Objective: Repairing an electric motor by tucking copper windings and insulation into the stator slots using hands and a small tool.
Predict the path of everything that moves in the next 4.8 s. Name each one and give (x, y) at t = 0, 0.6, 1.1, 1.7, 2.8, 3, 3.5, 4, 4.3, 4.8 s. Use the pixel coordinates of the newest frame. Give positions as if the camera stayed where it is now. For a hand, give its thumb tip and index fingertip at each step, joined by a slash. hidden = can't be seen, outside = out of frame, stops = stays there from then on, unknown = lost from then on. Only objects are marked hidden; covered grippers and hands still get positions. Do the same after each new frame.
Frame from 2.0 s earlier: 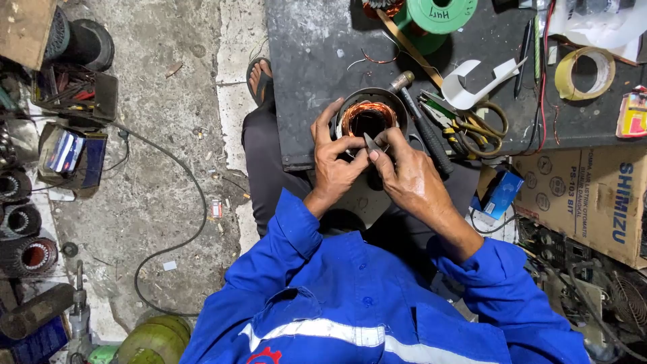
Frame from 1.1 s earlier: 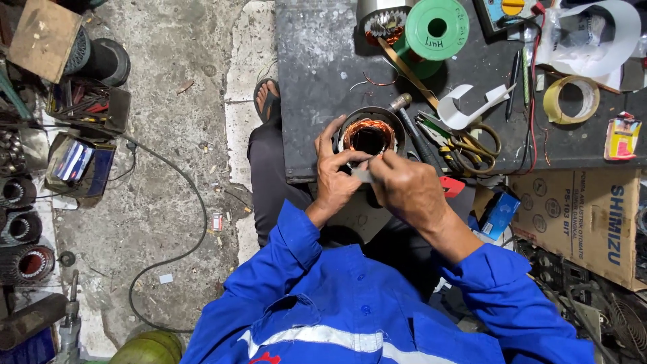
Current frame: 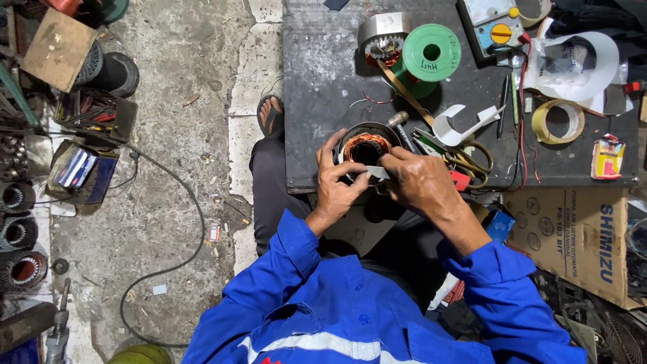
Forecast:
red utility knife: (425, 177) (378, 176) (374, 169) (376, 169) (373, 174) stops
right hand: (389, 177)/(386, 170) (371, 176)/(375, 175) (369, 173)/(375, 171) (373, 174)/(375, 172) (374, 182)/(374, 173) (376, 182)/(375, 174) (375, 188)/(377, 174) (370, 180)/(373, 172) stops

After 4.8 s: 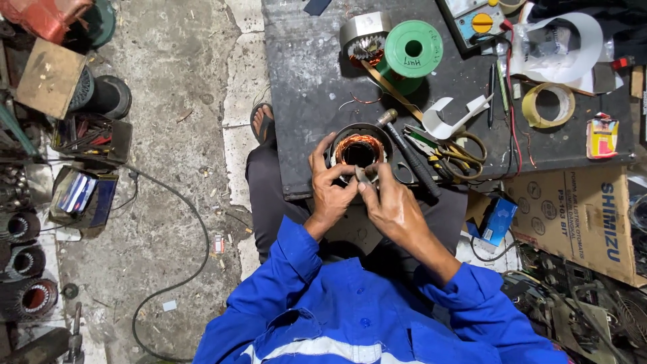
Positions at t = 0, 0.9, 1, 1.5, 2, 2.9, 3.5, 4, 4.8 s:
red utility knife: (365, 177) (367, 178) (365, 176) (365, 175) (366, 175) (409, 195) (403, 160) (367, 174) (365, 175)
right hand: (362, 186)/(367, 174) (368, 187)/(371, 175) (364, 185)/(368, 174) (364, 181)/(366, 173) (365, 182)/(367, 172) (373, 184)/(373, 191) (383, 165)/(386, 171) (367, 174)/(366, 167) (366, 179)/(365, 173)

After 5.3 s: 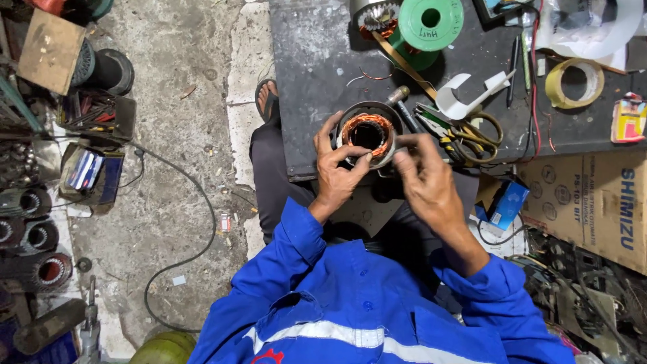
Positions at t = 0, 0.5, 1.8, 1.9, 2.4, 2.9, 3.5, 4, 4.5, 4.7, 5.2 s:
red utility knife: (403, 150) (372, 157) (418, 141) (445, 139) (441, 186) (429, 188) (430, 164) (413, 164) (405, 171) (403, 172) (411, 151)
left hand: (370, 156)/(368, 150) (367, 156)/(365, 153) (370, 158)/(369, 152) (369, 157)/(368, 152) (338, 149)/(339, 136) (336, 150)/(341, 140) (346, 138)/(350, 129) (360, 125)/(355, 121) (332, 108)/(342, 99) (346, 111)/(360, 100) (333, 135)/(333, 112)
right hand: (395, 151)/(393, 140) (371, 161)/(375, 152) (416, 148)/(409, 135) (443, 143)/(441, 128) (422, 181)/(426, 191) (415, 186)/(414, 183) (408, 161)/(407, 155) (390, 162)/(394, 154) (372, 178)/(404, 147) (369, 177)/(399, 149) (387, 166)/(397, 137)

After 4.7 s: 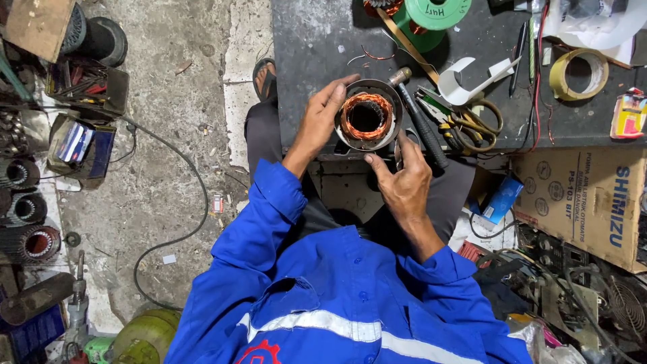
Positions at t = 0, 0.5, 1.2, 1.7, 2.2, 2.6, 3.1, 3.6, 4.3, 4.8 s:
red utility knife: (399, 156) (409, 135) (428, 97) (426, 96) (439, 100) stops
left hand: (345, 87)/(361, 77) (330, 112)/(332, 89) (315, 119)/(321, 105) (349, 113)/(344, 105) (343, 110)/(343, 102) (342, 108)/(345, 103) (344, 119)/(343, 102) (340, 115)/(341, 102) (326, 79)/(343, 69) (329, 91)/(349, 75)
right hand: (365, 158)/(397, 131) (384, 149)/(396, 119) (409, 109)/(419, 66) (419, 92)/(425, 55) (351, 103)/(351, 95) (351, 102)/(352, 98) (354, 99)/(352, 100) (348, 103)/(350, 95) (398, 136)/(415, 109) (393, 136)/(406, 105)

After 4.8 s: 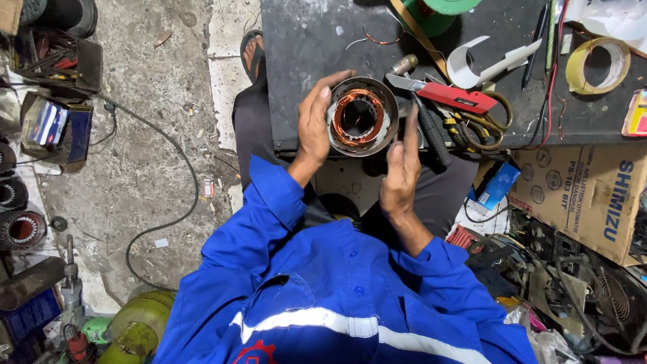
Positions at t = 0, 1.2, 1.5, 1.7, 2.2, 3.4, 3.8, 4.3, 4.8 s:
left hand: (326, 89)/(350, 70) (358, 168)/(352, 112) (366, 161)/(359, 125) (363, 160)/(356, 132) (380, 160)/(363, 142) (365, 161)/(363, 138) (363, 159)/(364, 136) (334, 148)/(357, 134) (366, 146)/(366, 134)
right hand: (398, 144)/(413, 106) (382, 149)/(389, 124) (378, 148)/(371, 129) (366, 149)/(375, 143) (368, 147)/(372, 137) (365, 150)/(367, 144) (365, 148)/(367, 145) (364, 167)/(373, 138) (384, 166)/(376, 156)

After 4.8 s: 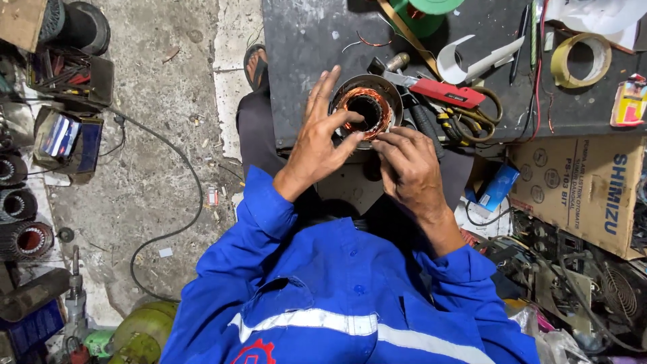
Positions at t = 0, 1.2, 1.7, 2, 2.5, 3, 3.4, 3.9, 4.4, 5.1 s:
red utility knife: (439, 90) (439, 90) (439, 90) (439, 90) (439, 90) (437, 87) (451, 91) (441, 118) (379, 126) (427, 127)
left hand: (362, 133)/(362, 122) (328, 126)/(348, 121) (365, 133)/(362, 134) (363, 134)/(362, 134) (364, 134)/(363, 131) (367, 132)/(367, 128) (367, 132)/(366, 128) (366, 134)/(366, 130) stops
right hand: (380, 153)/(372, 143) (373, 124)/(373, 116) (370, 124)/(371, 121) (371, 118)/(376, 112) (461, 110)/(462, 106) (436, 103)/(436, 93) (437, 91)/(428, 73) (402, 118)/(417, 97) (365, 132)/(374, 131) (404, 113)/(410, 114)

